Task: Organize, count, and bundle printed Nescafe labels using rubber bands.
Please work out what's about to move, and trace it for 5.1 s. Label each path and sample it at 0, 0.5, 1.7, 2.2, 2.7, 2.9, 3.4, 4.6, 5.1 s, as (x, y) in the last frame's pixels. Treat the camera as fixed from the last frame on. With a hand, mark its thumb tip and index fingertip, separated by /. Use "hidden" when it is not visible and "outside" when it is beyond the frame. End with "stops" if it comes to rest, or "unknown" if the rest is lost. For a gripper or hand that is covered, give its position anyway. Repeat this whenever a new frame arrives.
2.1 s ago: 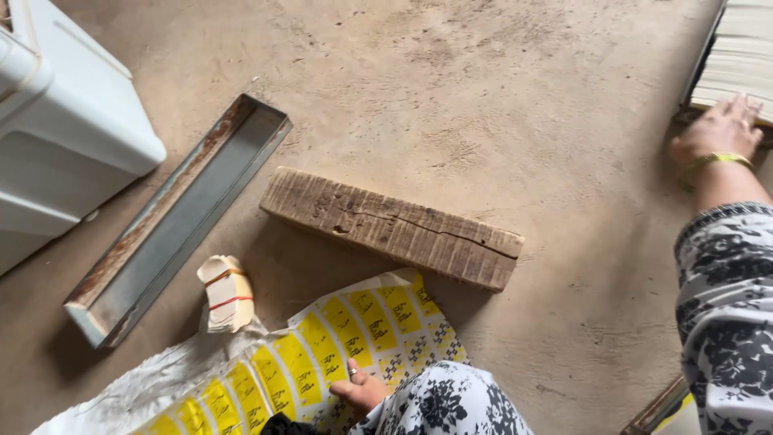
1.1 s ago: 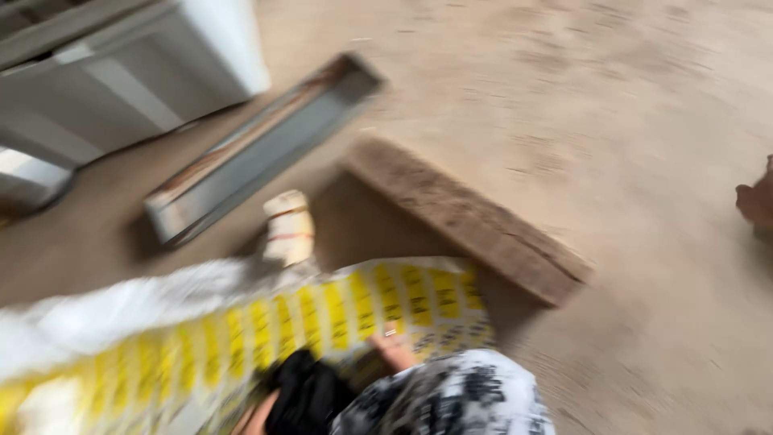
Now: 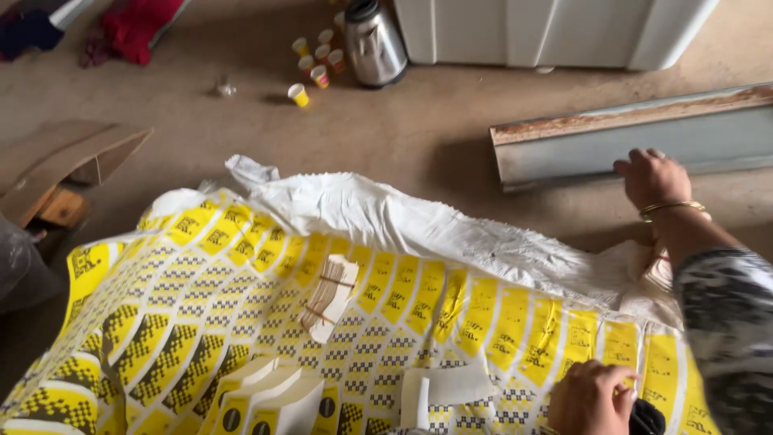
long metal tray with rusty rim: (658, 139) (665, 332) outside outside outside hidden hidden hidden hidden
left hand: (625, 395)/(626, 378) (616, 400)/(599, 345) (574, 394)/(564, 384) (548, 381)/(548, 373) outside outside outside outside outside
right hand: (621, 179)/(620, 172) (632, 331)/(596, 302) unknown

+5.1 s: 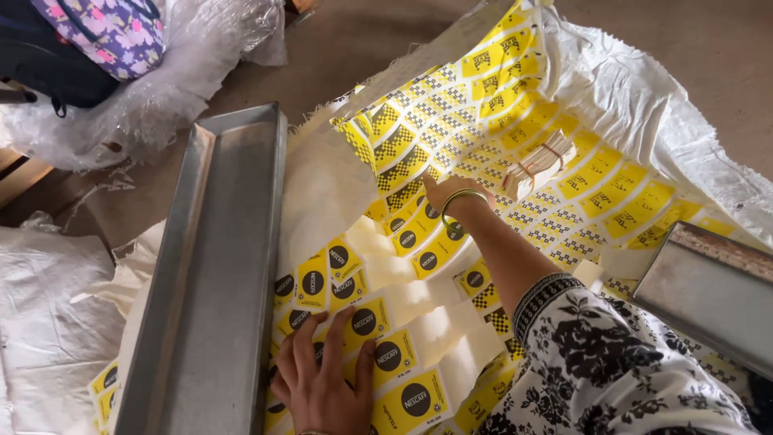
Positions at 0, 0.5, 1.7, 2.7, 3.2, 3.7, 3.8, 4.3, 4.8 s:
stack of yellow Nescafe labels: hidden (413, 222) (727, 295) outside outside outside outside outside outside
left hand: (370, 344)/(347, 311) (373, 338)/(349, 305) (383, 395)/(372, 362) outside outside outside outside/(551, 417) outside/(632, 424) outside/(528, 416)
right hand: (424, 176)/(449, 196) (408, 189)/(436, 206) (764, 190)/(767, 222) outside outside outside outside outside/(651, 412) outside/(619, 388)

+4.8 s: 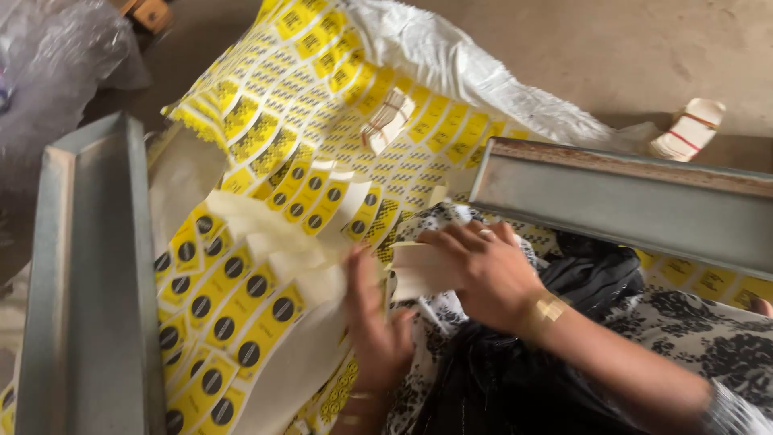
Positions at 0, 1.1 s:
stack of yellow Nescafe labels: (429, 269) (466, 256)
left hand: (390, 295)/(349, 250) (457, 284)/(434, 216)
right hand: (457, 284)/(432, 229) (490, 292)/(475, 207)

